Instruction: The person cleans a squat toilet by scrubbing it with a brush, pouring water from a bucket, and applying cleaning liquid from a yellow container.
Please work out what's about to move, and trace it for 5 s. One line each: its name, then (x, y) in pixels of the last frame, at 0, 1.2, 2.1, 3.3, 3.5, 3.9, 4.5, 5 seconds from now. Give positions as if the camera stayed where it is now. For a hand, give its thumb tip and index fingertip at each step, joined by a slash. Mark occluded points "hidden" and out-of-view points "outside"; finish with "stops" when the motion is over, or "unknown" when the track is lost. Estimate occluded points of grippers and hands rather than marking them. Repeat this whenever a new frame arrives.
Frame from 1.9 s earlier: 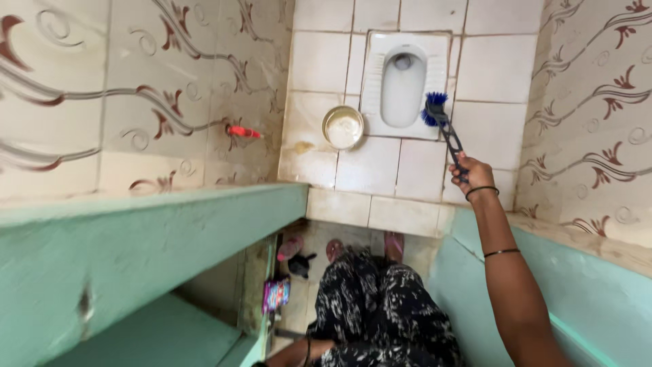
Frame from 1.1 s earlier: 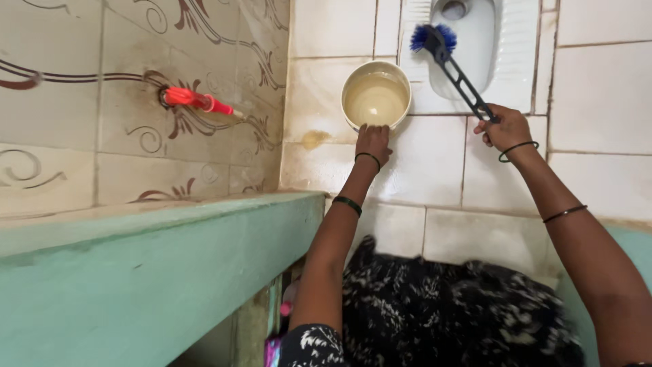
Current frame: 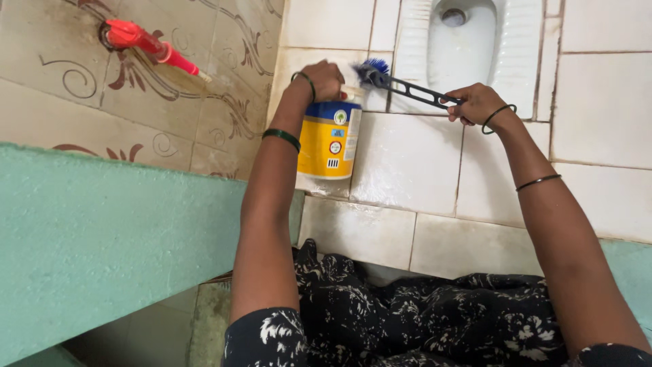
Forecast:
blue-bristled toilet brush: (410, 90) (384, 100) (609, 105) (566, 78) (560, 81) (541, 77) (529, 66) outside
yellow and white plastic bucket: (328, 133) (326, 134) (413, 173) (341, 101) stops
left hand: (345, 98)/(336, 93) (343, 98)/(336, 90) (463, 184)/(461, 166) (369, 119)/(359, 118) (360, 124)/(350, 127) (392, 123)/(385, 100) (487, 109)/(482, 100) (528, 205)/(519, 199)
right hand: (452, 111)/(444, 101) (430, 129)/(435, 116) (586, 122)/(612, 123) (553, 113)/(553, 133) (541, 109)/(538, 120) (520, 101)/(513, 115) (495, 109)/(495, 121) outside

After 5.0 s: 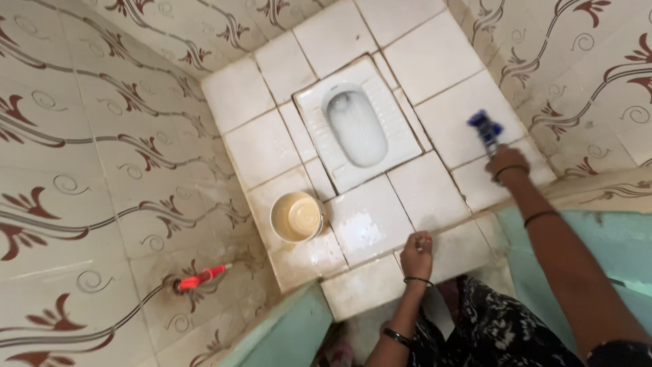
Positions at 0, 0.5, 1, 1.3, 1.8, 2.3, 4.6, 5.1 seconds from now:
blue-bristled toilet brush: (493, 148) (573, 144) (550, 139) (529, 152) stops
yellow and white plastic bucket: (297, 217) (297, 217) (297, 217) (297, 217) (297, 217) (297, 217) (293, 283) (291, 278)
red plastic tap: (201, 277) (201, 277) (201, 277) (201, 277) (226, 303) (214, 313) hidden hidden
left hand: (429, 238)/(425, 235) (414, 290)/(411, 286) (360, 282)/(357, 282) (257, 282)/(243, 294) (241, 290)/(239, 293) (220, 298)/(232, 301) unknown
right hand: (489, 167)/(499, 162) (614, 176)/(635, 165) (546, 165)/(564, 147) (438, 188)/(436, 177) (380, 243)/(377, 235) (345, 244)/(345, 236) (246, 295)/(247, 290) (252, 287)/(250, 280)

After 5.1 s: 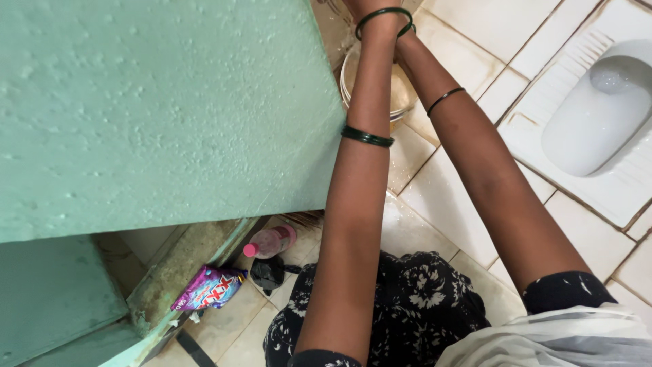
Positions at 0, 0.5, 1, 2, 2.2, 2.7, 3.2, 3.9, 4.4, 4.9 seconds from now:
yellow and white plastic bucket: (377, 87) (389, 81) (408, 52) (446, 28) (525, 9) outside outside outside outside outside
right hand: (353, 27)/(360, 21) (374, 25)/(382, 17) (378, 25)/(370, 21) (417, 104)/(424, 101) (457, 118)/(464, 111) outside outside outside outside outside

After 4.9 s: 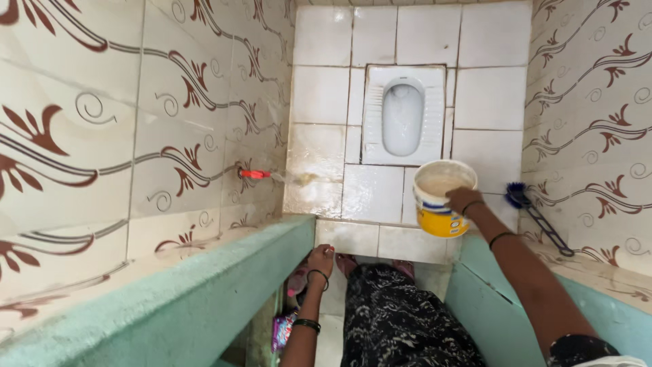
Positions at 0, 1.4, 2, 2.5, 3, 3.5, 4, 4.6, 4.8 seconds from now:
yellow and white plastic bucket: (445, 198) (272, 214) stops
left hand: (333, 240)/(330, 238) (332, 249)/(331, 246) (232, 260)/(212, 244) (219, 251)/(203, 227) (216, 249)/(195, 227) (270, 292)/(270, 277) outside outside (202, 349)/(175, 318)
right hand: (443, 200)/(443, 191) (371, 224)/(376, 223) (437, 218)/(438, 218) (451, 172)/(432, 174) (495, 190)/(478, 192) (422, 189)/(416, 191) (312, 219)/(313, 226) (368, 305)/(375, 291) (376, 303)/(379, 296)

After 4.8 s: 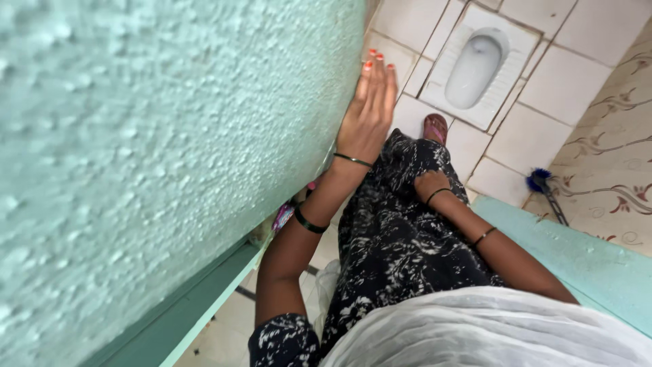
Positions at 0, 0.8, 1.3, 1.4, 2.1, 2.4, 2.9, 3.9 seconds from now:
left hand: (385, 99)/(389, 63) (414, 86)/(403, 60) (429, 112)/(421, 92) (432, 127)/(424, 109) (424, 216)/(412, 199) (409, 180)/(401, 160) (369, 147)/(397, 128) (365, 168)/(388, 157)
right hand: (418, 189)/(422, 187) (490, 113)/(483, 116) (597, 128)/(575, 129) (615, 128)/(593, 129) (571, 131)/(556, 134) (596, 148)/(569, 141) (647, 235)/(612, 195) (586, 256)/(557, 231)

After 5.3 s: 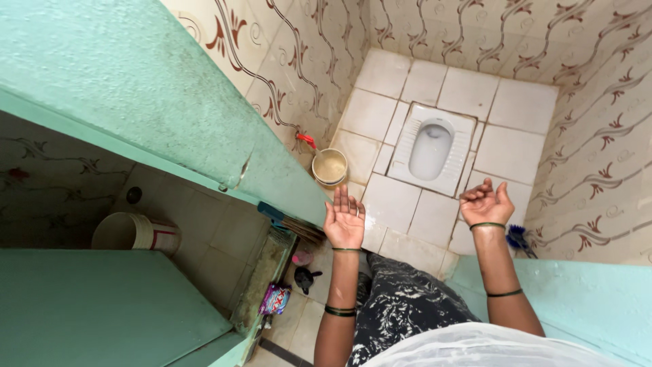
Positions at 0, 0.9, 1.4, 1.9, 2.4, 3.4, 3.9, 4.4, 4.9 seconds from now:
left hand: (326, 202)/(337, 188) (322, 213)/(332, 203) (323, 218)/(333, 208) (321, 218)/(331, 209) (319, 218)/(330, 209) (303, 220)/(314, 212) (299, 222)/(311, 215) (294, 225)/(307, 219) (301, 226)/(313, 221)
right hand: (507, 182)/(488, 184) (488, 186)/(472, 188) (484, 187)/(468, 189) (476, 185)/(461, 188) (474, 187)/(458, 189) (462, 203)/(446, 204) (451, 221)/(435, 221) (449, 240)/(433, 239) (460, 255)/(444, 251)

